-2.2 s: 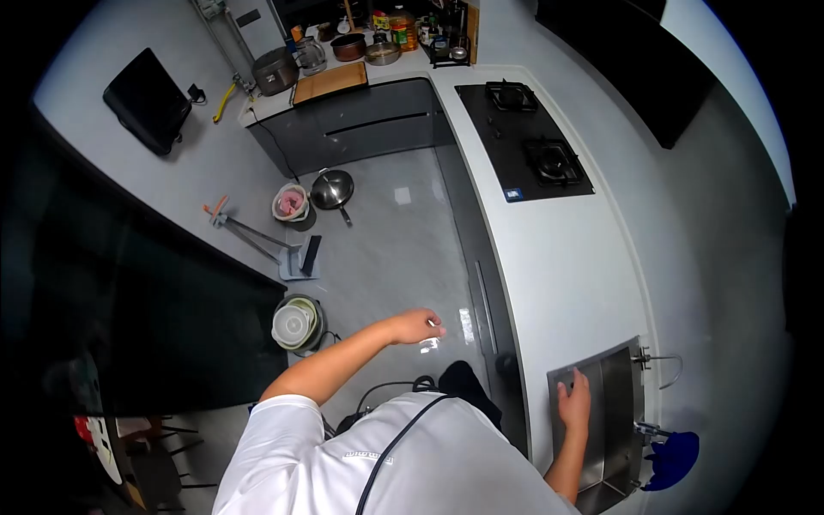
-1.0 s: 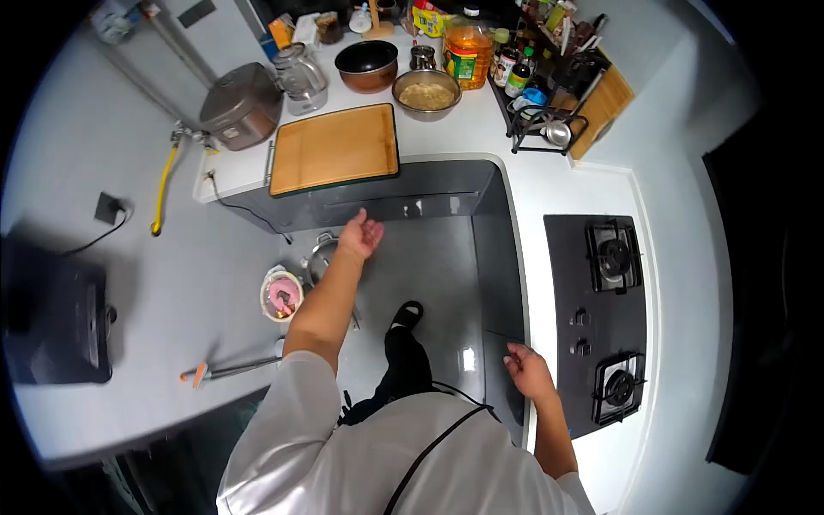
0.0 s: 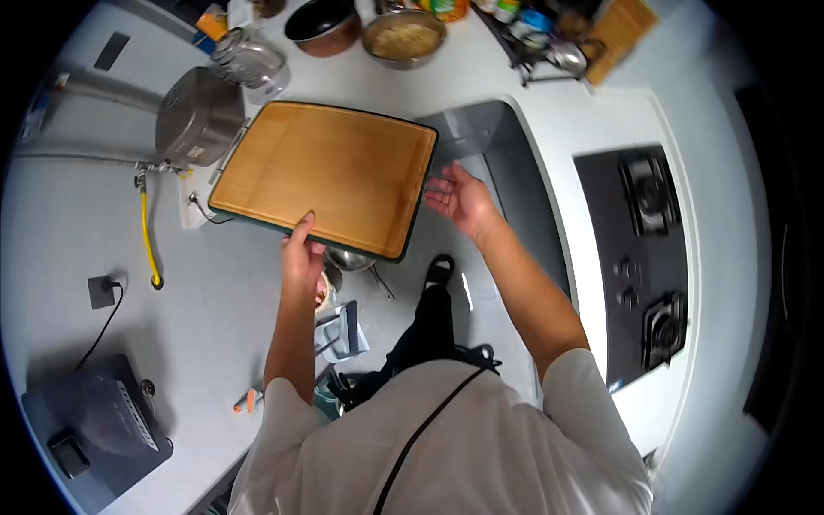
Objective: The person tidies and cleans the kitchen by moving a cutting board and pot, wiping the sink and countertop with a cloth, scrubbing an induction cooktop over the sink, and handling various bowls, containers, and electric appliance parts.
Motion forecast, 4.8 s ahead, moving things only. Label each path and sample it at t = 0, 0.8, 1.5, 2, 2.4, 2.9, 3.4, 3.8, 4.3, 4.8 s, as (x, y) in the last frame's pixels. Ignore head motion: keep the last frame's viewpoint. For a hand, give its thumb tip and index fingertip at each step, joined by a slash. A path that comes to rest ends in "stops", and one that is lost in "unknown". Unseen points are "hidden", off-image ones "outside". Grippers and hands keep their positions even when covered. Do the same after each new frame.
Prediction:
wooden cutting board with green rim: (324, 178) (641, 415) (640, 504) (685, 500) (692, 494) (682, 486) (683, 479) stops
left hand: (310, 216)/(310, 210) (622, 428)/(627, 411) (633, 497)/(638, 486) (682, 485)/(689, 475) (690, 477)/(697, 465) (679, 472)/(684, 463) (681, 469)/(685, 459) (673, 475)/(683, 460) (628, 491)/(631, 473) (572, 478)/(573, 455)
right hand: (450, 165)/(438, 173) (632, 456)/(637, 441) outside/(631, 512) outside/(676, 512) (682, 513)/(683, 510) (672, 506)/(672, 505) (674, 500)/(671, 500) (674, 496)/(674, 496) (629, 502)/(632, 501) (608, 474)/(610, 464)

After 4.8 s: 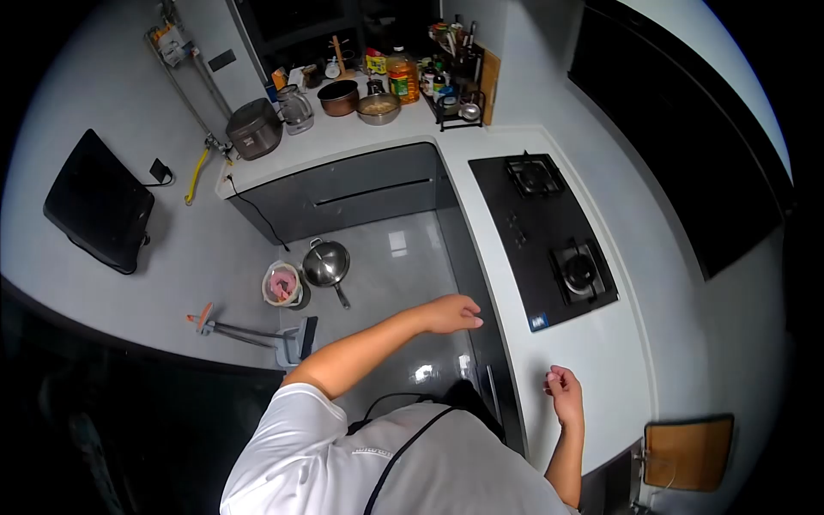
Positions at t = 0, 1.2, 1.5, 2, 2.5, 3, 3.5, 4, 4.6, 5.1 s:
steel wok with lid: (326, 263) (326, 263) (326, 263) (324, 262) (336, 271) (342, 271) (323, 230) (352, 185) (501, 246) (588, 256)
left hand: (479, 323)/(476, 310) (283, 200)/(287, 210) (311, 248)/(308, 262) (337, 283)/(330, 290) (344, 296)/(343, 300) (334, 304)/(331, 306) (282, 267)/(279, 266) (266, 199)/(270, 193) (409, 214)/(410, 208) (516, 240)/(514, 233)
right hand: (551, 375)/(551, 369) (356, 171)/(360, 174) (343, 203)/(347, 206) (328, 248)/(331, 251) (317, 238)/(318, 242) (336, 235)/(338, 237) (344, 190)/(344, 194) (407, 152)/(402, 156) (572, 250)/(567, 251) (639, 259)/(635, 259)

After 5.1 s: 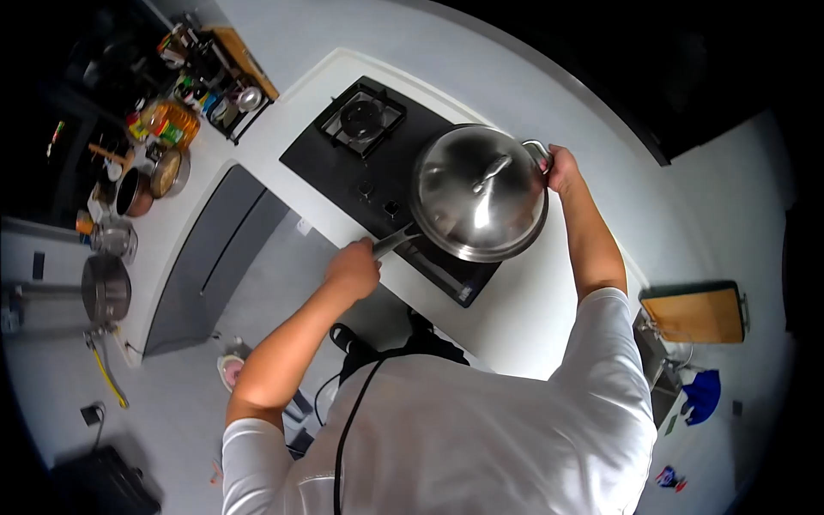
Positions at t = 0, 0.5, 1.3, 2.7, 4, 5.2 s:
left hand: (376, 263)/(368, 252) (401, 264)/(391, 255) (379, 295)/(370, 266) (188, 351)/(194, 353) (140, 235)/(144, 239) (182, 192)/(186, 192)
right hand: (548, 145)/(543, 148) (551, 133)/(542, 139) (563, 154)/(570, 154) (251, 238)/(261, 224) (171, 240)/(179, 230) (248, 256)/(261, 251)

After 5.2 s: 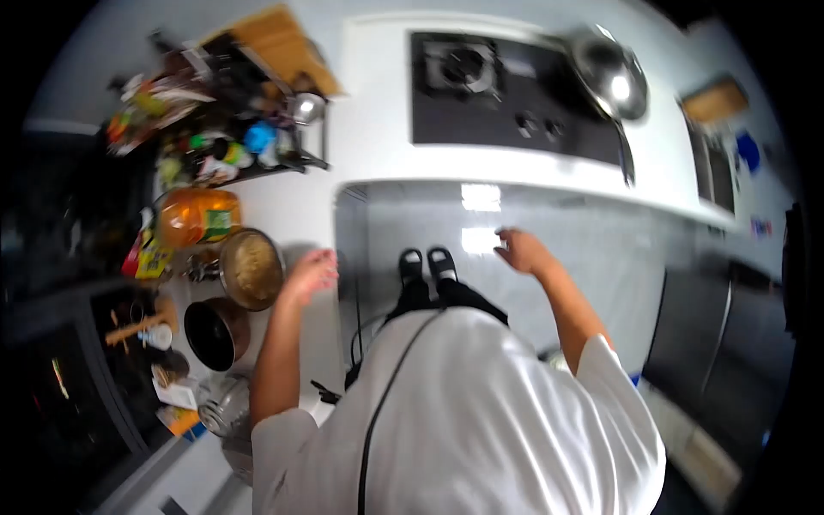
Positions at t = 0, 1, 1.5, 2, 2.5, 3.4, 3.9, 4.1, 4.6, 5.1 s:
green scouring pad: hidden (739, 187) (739, 187) (739, 187) (739, 187) (740, 186) (741, 175) (737, 153) (721, 148) (721, 148)
left hand: (333, 260)/(334, 256) (578, 236)/(561, 228) (678, 235)/(667, 224) (696, 220)/(692, 207) (708, 210)/(702, 194) (728, 212)/(722, 203) (737, 235)/(731, 229) (736, 240)/(730, 235) (736, 243)/(731, 238) (737, 226)/(731, 219)
right hand: (498, 250)/(501, 235) (625, 315)/(627, 310) (665, 305)/(663, 303) (681, 332)/(675, 335) (727, 278)/(727, 277) (742, 194)/(743, 192) (744, 182)/(743, 179) (744, 162)/(743, 161) (738, 158)/(738, 155) (737, 183)/(737, 179)

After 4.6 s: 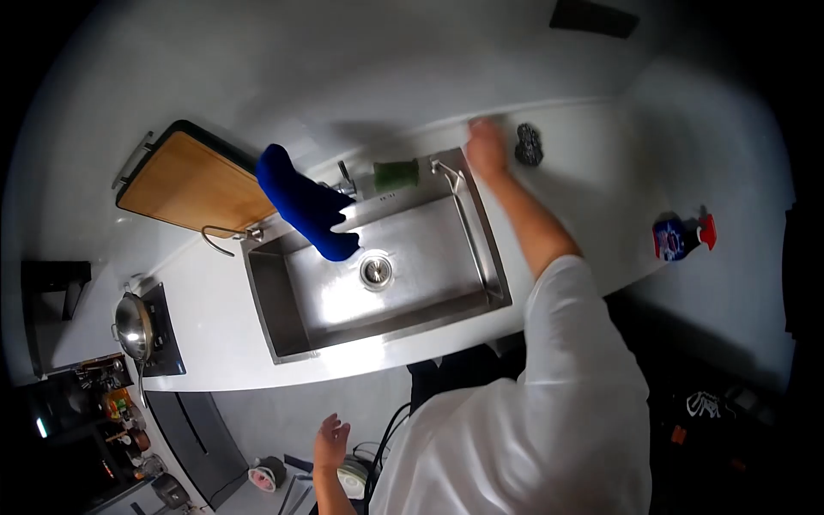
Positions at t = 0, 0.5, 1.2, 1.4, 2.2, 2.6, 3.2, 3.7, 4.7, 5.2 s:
steel wool scrubber: (528, 144) (479, 207) (391, 164) (394, 165) (406, 168) stops
blue cloth: (306, 203) (306, 203) (306, 203) (306, 203) (536, 232) (562, 135) (479, 238) (624, 233) (522, 265) (473, 193)
left hand: (347, 427)/(334, 416) (344, 395)/(331, 382) (340, 428)/(327, 419) (338, 426)/(326, 416) (348, 366)/(337, 350) (355, 395)/(341, 383) (357, 382)/(346, 367) (373, 361)/(364, 343) (345, 389)/(334, 374) (359, 403)/(347, 392)
right hand: (471, 142)/(471, 133) (487, 211)/(483, 203) (401, 169)/(393, 164) (380, 162)/(375, 152) (560, 189)/(548, 184) (548, 143)/(568, 130) (501, 237)/(485, 233) (630, 241)/(635, 230) (494, 271)/(527, 254) (469, 206)/(462, 195)

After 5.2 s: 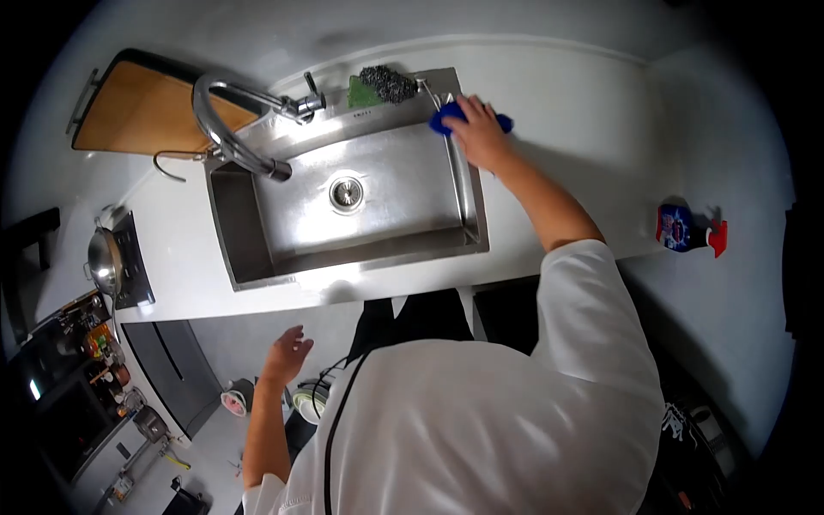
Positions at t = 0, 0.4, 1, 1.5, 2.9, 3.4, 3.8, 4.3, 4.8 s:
blue cloth: (463, 120) (464, 239) (264, 287) (283, 268) (247, 244) (240, 254) (236, 256) (276, 250) (279, 250)
left hand: (310, 343)/(300, 328) (298, 328)/(289, 312) (237, 356)/(232, 343) (257, 310)/(252, 282) (227, 275)/(218, 242) (201, 287)/(205, 248) (218, 255)/(214, 230) (247, 243)/(250, 233) (258, 280)/(231, 257)
right hand: (455, 134)/(449, 121) (450, 238)/(449, 229) (259, 307)/(248, 300) (271, 264)/(273, 258) (249, 266)/(240, 226) (241, 279)/(232, 253) (200, 268)/(190, 244) (241, 252)/(245, 234) (268, 265)/(259, 257)

